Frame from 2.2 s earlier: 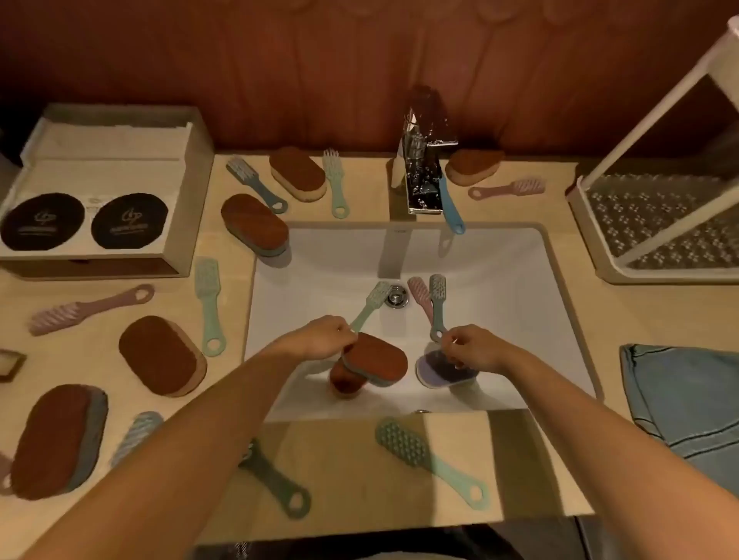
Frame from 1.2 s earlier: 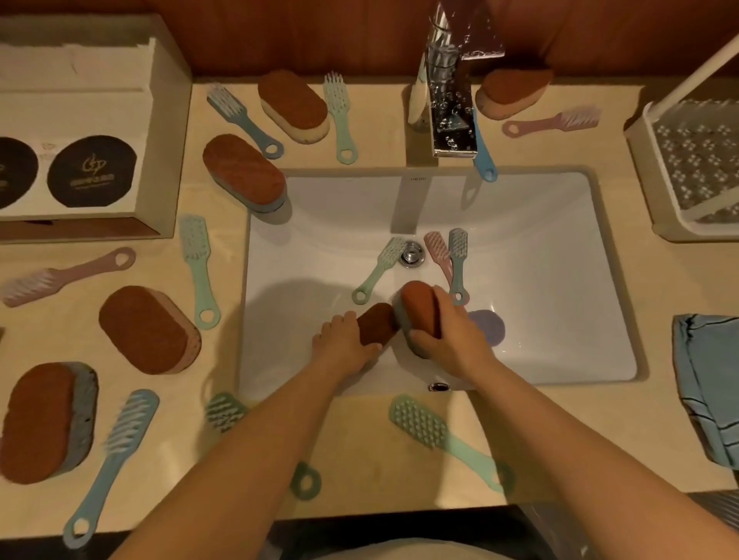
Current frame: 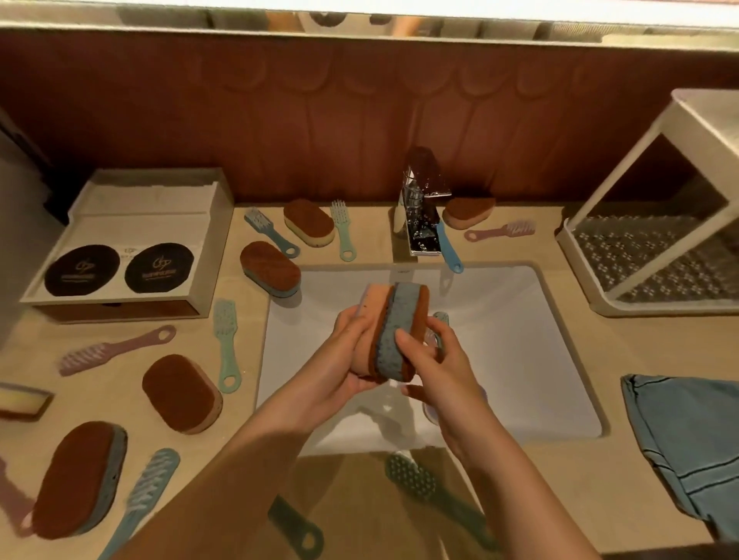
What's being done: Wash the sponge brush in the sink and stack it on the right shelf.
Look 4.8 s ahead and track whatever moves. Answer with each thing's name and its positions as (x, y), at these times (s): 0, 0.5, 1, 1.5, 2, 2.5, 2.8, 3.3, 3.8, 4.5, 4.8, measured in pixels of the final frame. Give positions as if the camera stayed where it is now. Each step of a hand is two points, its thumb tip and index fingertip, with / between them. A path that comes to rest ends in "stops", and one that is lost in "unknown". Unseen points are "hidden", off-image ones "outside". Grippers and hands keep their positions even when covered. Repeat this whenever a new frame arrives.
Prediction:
blue and brown oval sponge: (403, 330) (433, 318) (527, 346) (542, 341) (536, 329) (536, 230) (613, 163) (718, 119) (679, 138) (669, 137) (674, 132)
orange sponge with purple backing: (369, 329) (408, 290) (514, 305) (537, 301) (527, 279) (536, 189) (617, 109) (722, 69) (687, 102) (664, 102) (672, 99)
left hand: (371, 311)/(381, 300) (430, 304)/(419, 266) (563, 317)/(537, 270) (589, 268)/(547, 279) (603, 269)/(576, 290) (620, 157)/(580, 173) outside/(687, 52) outside outside/(720, 80) outside/(738, 66) outside/(733, 59)
right hand: (395, 330)/(412, 307) (473, 308)/(462, 294) (591, 278)/(551, 280) (588, 280)/(572, 282) (579, 266)/(551, 289) (608, 149)/(567, 181) outside/(710, 76) outside outside outside outside

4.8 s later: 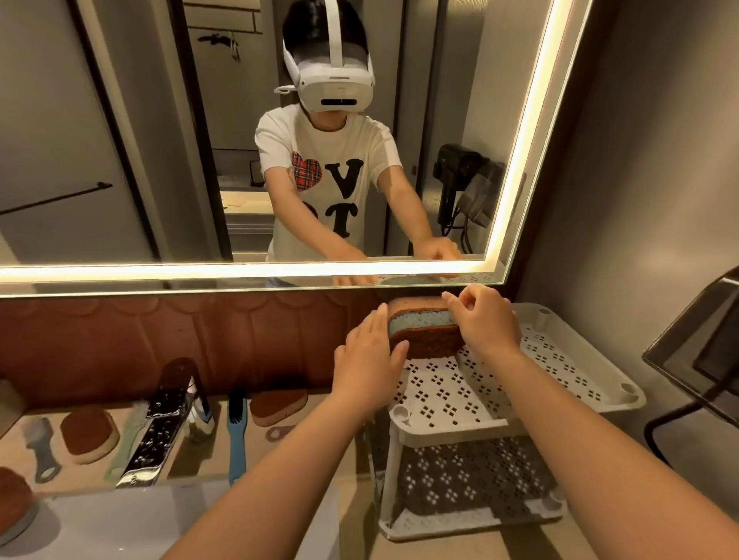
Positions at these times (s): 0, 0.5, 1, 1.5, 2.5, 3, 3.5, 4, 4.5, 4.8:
blue and brown oval sponge: (14, 505) (14, 505) (14, 505) (14, 505) outside outside outside outside outside outside
left hand: (406, 333)/(385, 297) (259, 436)/(269, 433) outside outside outside outside outside outside outside outside
right hand: (443, 288)/(455, 307) (288, 379)/(297, 384) outside outside outside outside outside outside outside outside

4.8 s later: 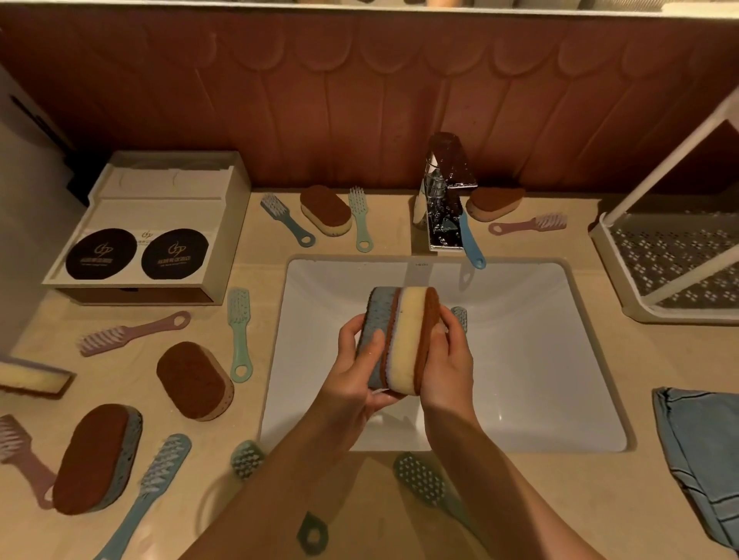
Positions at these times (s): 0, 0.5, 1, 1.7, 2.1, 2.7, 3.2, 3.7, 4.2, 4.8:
yellow sponge with purple backing: (413, 339) (419, 365) (438, 346) (498, 357) (523, 312) outside outside (727, 165) (735, 163) outside
blue and brown oval sponge: (379, 336) (400, 326) (437, 307) (494, 307) (519, 267) outside outside outside outside outside
left hand: (386, 335)/(384, 308) (411, 349)/(407, 310) (442, 290)/(431, 278) (548, 298)/(524, 313) (585, 250)/(566, 248) outside outside outside outside (565, 198)/(544, 203)
right hand: (439, 317)/(432, 296) (445, 294)/(440, 270) (464, 299)/(464, 289) (541, 296)/(530, 329) (605, 251)/(578, 259) outside outside outside outside (654, 180)/(645, 182)

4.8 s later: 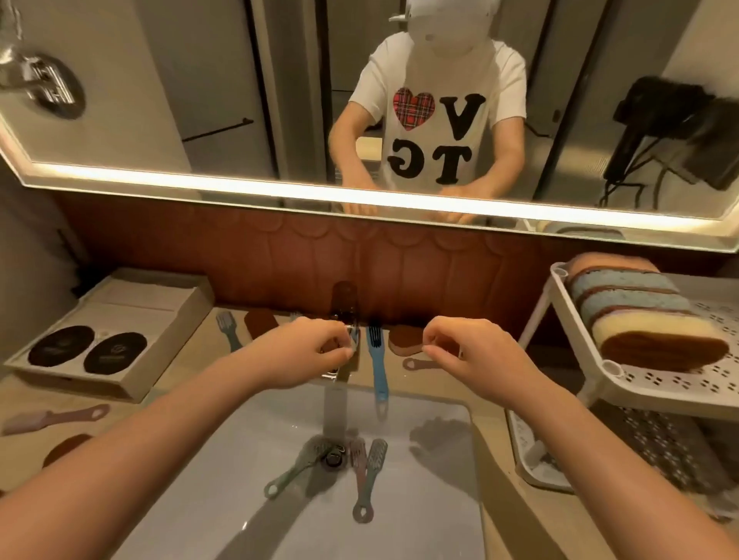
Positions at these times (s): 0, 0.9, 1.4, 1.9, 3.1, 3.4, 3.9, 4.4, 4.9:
yellow sponge with purple backing: (261, 322) (260, 329) (264, 326) (268, 333) (291, 459) (279, 464) (246, 451) (233, 460) (229, 443)
orange sponge with purple backing: (405, 339) (394, 339) (408, 336) (391, 331) (323, 467) (314, 457) (276, 453) (229, 510) (214, 483)
left hand: (355, 350)/(353, 351) (265, 327)/(246, 317) (277, 329)/(254, 309) (267, 316)/(278, 322) (277, 432)/(306, 436) (292, 455)/(292, 431) (267, 459)/(265, 420) (215, 498)/(262, 423) (203, 425)/(221, 418)
right hand: (422, 343)/(423, 344) (388, 352)/(394, 328) (379, 345)/(387, 332) (378, 323)/(382, 329) (298, 497)/(326, 440) (285, 486)/(312, 434) (273, 460)/(273, 425) (215, 436)/(232, 407) (225, 422)/(234, 424)

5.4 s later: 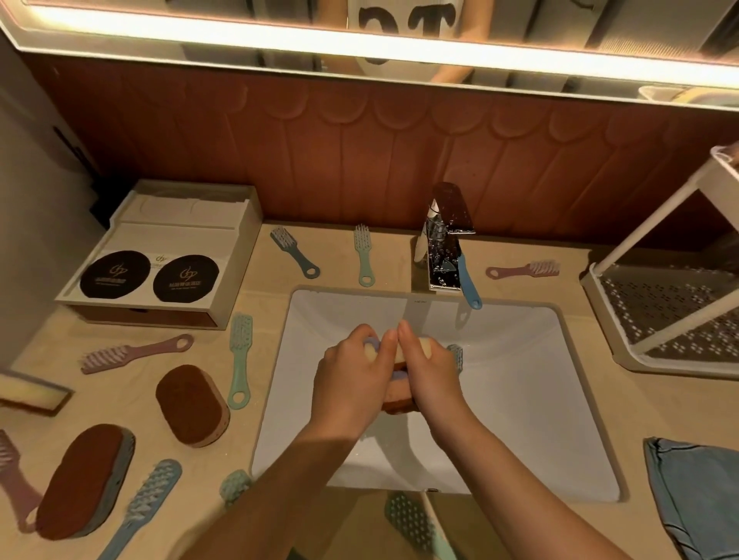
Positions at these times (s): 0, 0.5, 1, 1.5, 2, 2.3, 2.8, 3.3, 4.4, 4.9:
yellow sponge with purple backing: (398, 350) (425, 359) (484, 335) (676, 289) outside outside outside outside outside outside
orange sponge with purple backing: (398, 393) (415, 402) (480, 374) (683, 337) outside outside outside outside outside outside
left hand: (391, 323)/(383, 346) (425, 342)/(412, 347) (476, 321)/(461, 311) (683, 284)/(623, 251) outside outside outside outside outside outside
right hand: (400, 321)/(389, 346) (417, 350)/(408, 363) (504, 346)/(492, 316) (733, 285)/(677, 270) outside outside outside outside outside outside

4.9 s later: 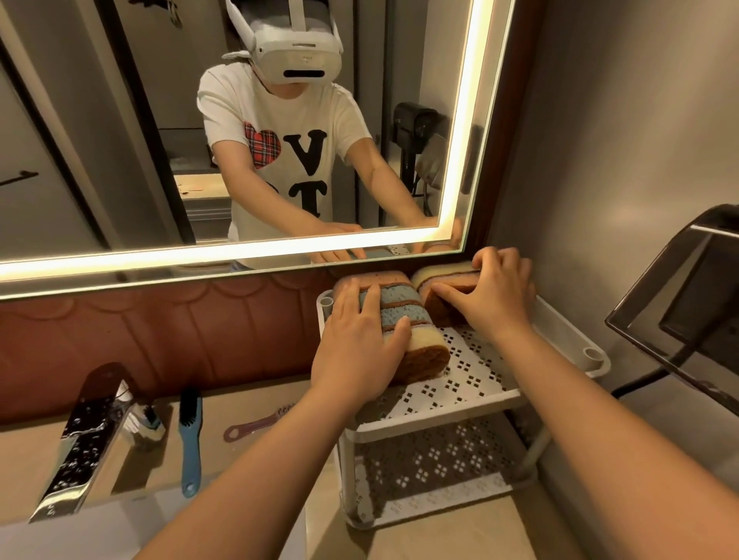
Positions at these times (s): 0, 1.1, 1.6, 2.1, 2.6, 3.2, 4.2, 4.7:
left hand: (406, 311)/(376, 276) outside outside outside outside outside outside outside
right hand: (434, 283)/(472, 265) outside outside outside outside outside outside outside

